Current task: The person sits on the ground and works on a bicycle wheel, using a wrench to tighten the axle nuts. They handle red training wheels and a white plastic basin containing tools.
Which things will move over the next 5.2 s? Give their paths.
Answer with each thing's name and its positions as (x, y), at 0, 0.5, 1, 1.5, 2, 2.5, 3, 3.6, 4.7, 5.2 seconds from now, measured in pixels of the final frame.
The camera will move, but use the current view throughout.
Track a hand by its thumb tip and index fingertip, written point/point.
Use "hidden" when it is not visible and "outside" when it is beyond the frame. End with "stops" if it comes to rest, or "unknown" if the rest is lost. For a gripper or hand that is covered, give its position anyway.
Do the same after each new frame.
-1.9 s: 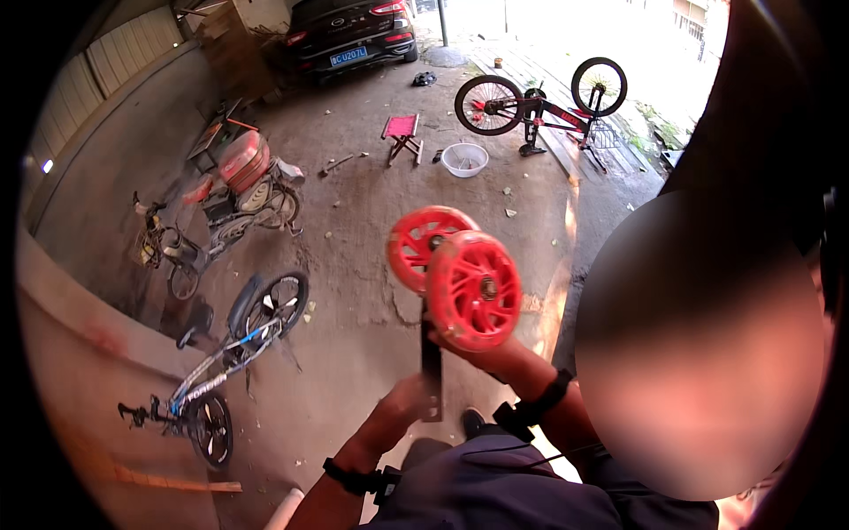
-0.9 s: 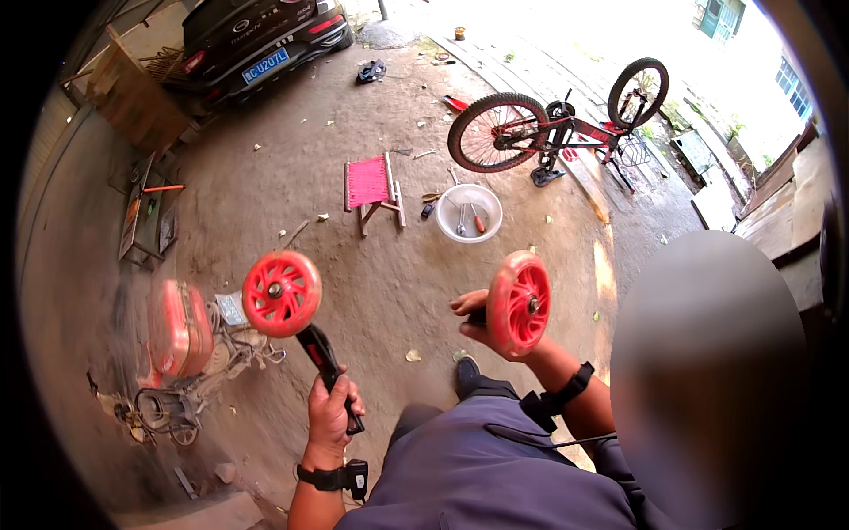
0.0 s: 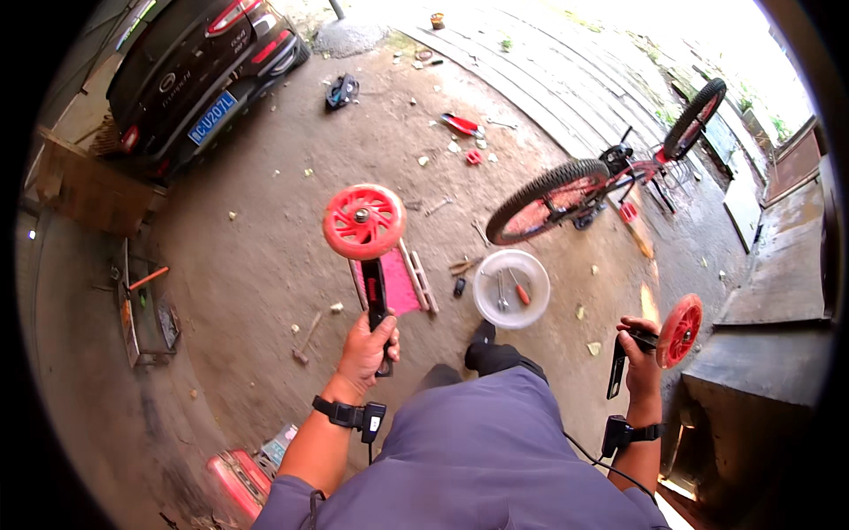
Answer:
red training wheel with black bracket: (365, 231) (422, 117) (484, 121) (476, 149) (495, 122) (489, 100) (487, 106) hidden (499, 115) (526, 236)
red training wheel with black bracket: (674, 334) (679, 241) (644, 235) (618, 277) (584, 253) (546, 271) (524, 265) (504, 261) stops
left hand: (392, 319)/(391, 317) (424, 189)/(423, 194) (457, 153)/(451, 155) (454, 178)/(450, 180) (478, 161)/(477, 162) (478, 157)/(482, 158) (481, 159)/(486, 160) (484, 155)/(488, 157) (484, 165)/(490, 169) (469, 253)/(473, 254)
right hand: (623, 336)/(631, 322) (628, 268)/(634, 258) (604, 269)/(613, 264) (595, 295)/(603, 291) (579, 261)/(587, 257) (547, 268)/(553, 269) (519, 277)/(526, 278) (496, 277)/(497, 276) (537, 295)/(549, 296) (502, 259)/(515, 249)

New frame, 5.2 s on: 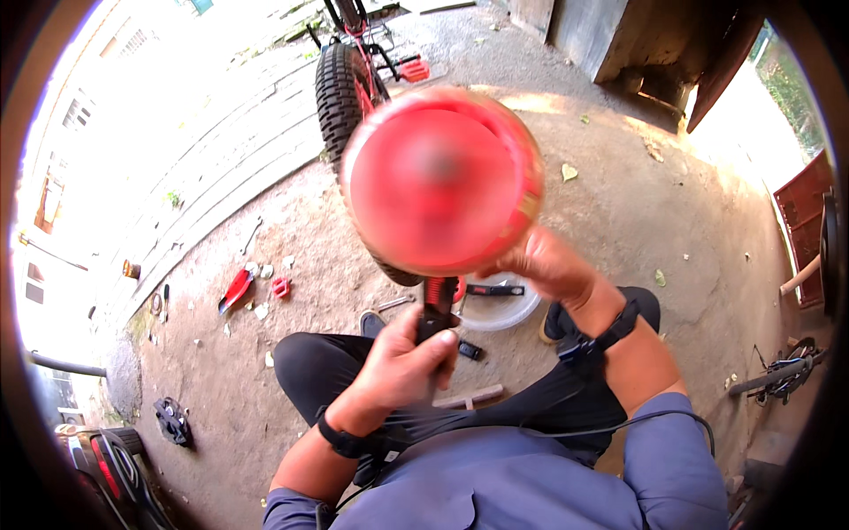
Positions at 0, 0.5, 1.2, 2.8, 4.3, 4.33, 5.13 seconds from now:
red training wheel with black bracket: (440, 192) (536, 160) (541, 160) (575, 139) (552, 148) (560, 143) (568, 140)
left hand: (453, 332)/(453, 322) (530, 299)/(524, 298) (530, 189)/(499, 127) (591, 282)/(606, 231) (562, 209)/(548, 153) (563, 217)/(553, 162) (614, 311)/(628, 248)
right hand: (493, 251)/(463, 226) (523, 231)/(518, 223) (536, 227)/(530, 220) (552, 208)/(546, 206) (539, 214)/(534, 216) (539, 212)/(535, 215) (549, 201)/(546, 208)

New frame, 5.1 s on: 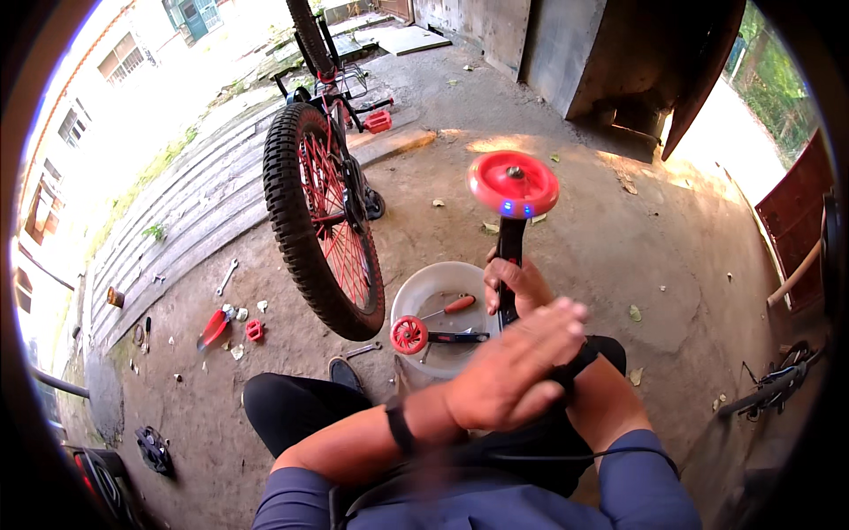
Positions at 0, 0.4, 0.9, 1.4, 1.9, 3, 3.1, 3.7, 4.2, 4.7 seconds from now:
red training wheel with black bracket: (513, 193) (507, 199) (509, 212) (508, 196) (510, 196) (520, 199) (526, 207) (503, 211) (509, 212) (530, 211)
left hand: (550, 372)/(564, 309) (505, 335)/(499, 270) (433, 246)/(408, 197) (477, 265)/(462, 213) (458, 253)/(451, 208) (486, 242)/(468, 184) (474, 226)/(457, 172) (454, 183)/(442, 135) (470, 189)/(457, 147) (474, 193)/(462, 141)
right hand: (493, 258)/(492, 263) (491, 269)/(486, 270) (491, 276)/(487, 269) (495, 270)/(489, 265) (498, 272)/(491, 264) (499, 278)/(491, 274) (492, 284)/(484, 279) (488, 291)/(484, 285) (487, 292)/(485, 284) (495, 285)/(490, 283)

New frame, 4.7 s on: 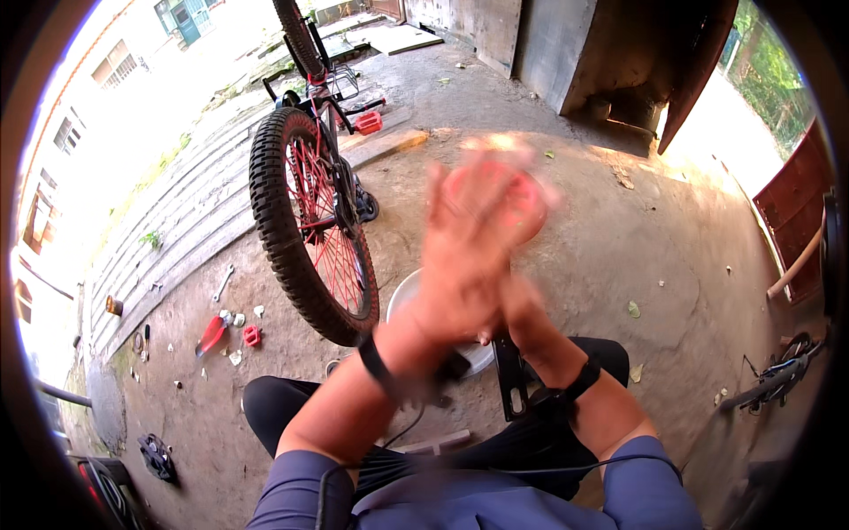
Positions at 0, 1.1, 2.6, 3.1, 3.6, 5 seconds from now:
red training wheel with black bracket: (517, 212) (503, 205) (491, 219) (527, 213) (495, 225) (486, 224)
left hand: (457, 196)/(442, 143) (448, 189)/(433, 135) (419, 234)/(384, 185) (498, 252)/(489, 177) (448, 208)/(423, 144) (469, 262)/(419, 194)

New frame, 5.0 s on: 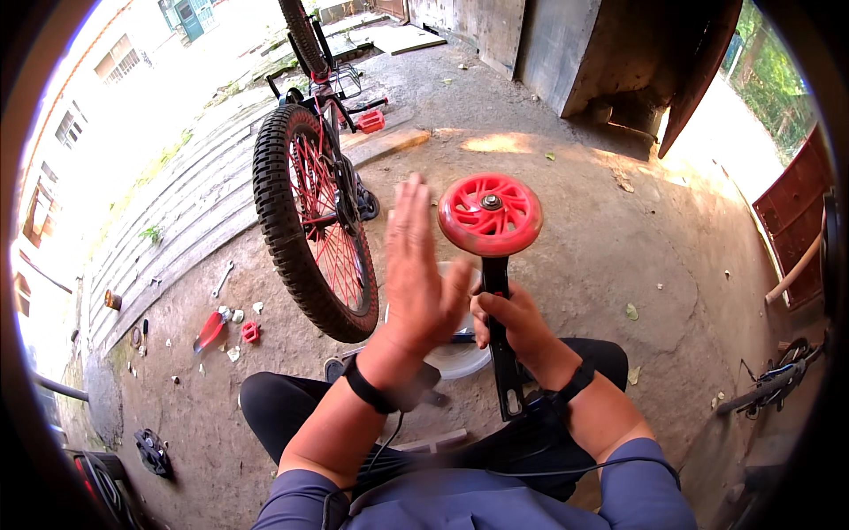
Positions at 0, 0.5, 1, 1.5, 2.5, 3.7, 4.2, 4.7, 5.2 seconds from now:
red training wheel with black bracket: (491, 223) (494, 214) (512, 212) (506, 216) (486, 229) (471, 234) (465, 235) stops
left hand: (475, 258)/(427, 190) (473, 277)/(478, 226) (447, 274)/(450, 217) (451, 256)/(433, 204) (473, 280)/(417, 214) (471, 282)/(409, 217) (456, 283)/(449, 256) (450, 280)/(441, 263) (451, 281)/(433, 264)
right hand: (479, 296)/(474, 291) (485, 291)/(481, 286) (492, 285)/(487, 285) (487, 284)/(484, 282) (473, 303)/(474, 285) (464, 305)/(471, 283) stops

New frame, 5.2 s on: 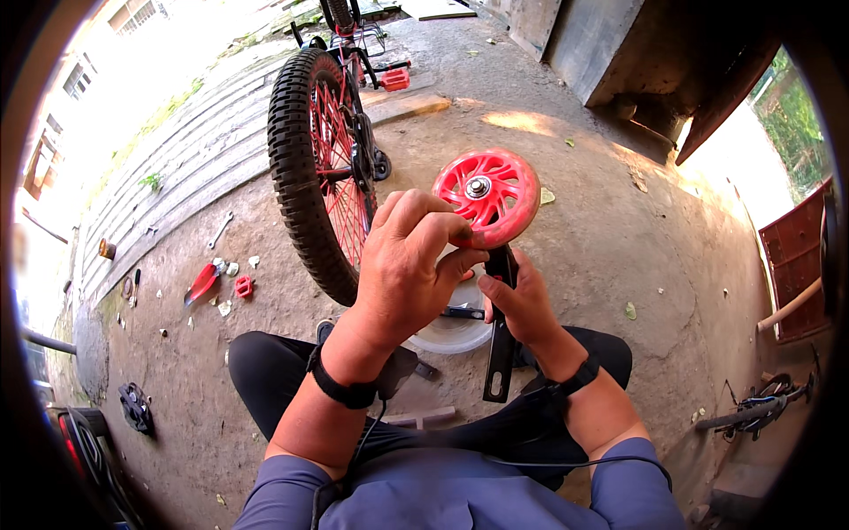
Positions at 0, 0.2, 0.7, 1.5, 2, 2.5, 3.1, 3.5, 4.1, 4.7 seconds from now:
red training wheel with black bracket: (487, 207) (487, 204) (520, 192) (525, 195) (523, 187) (533, 187) (530, 189) (520, 194) (508, 197) (460, 196)
left hand: (477, 252)/(463, 231) (473, 248)/(457, 231) (437, 244)/(418, 198) (472, 243)/(456, 181) (492, 253)/(491, 191) (476, 234)/(455, 178) (502, 239)/(468, 174) (505, 237)/(454, 171) (503, 238)/(446, 170) (448, 217)/(428, 191)
right hand: (478, 278)/(486, 258) (478, 277)/(485, 261) (500, 263)/(497, 261) (503, 272)/(495, 265) (501, 270)/(491, 264) (516, 270)/(493, 263) (509, 272)/(488, 268) (501, 276)/(484, 272) (491, 276)/(485, 263) (481, 264)/(481, 265)

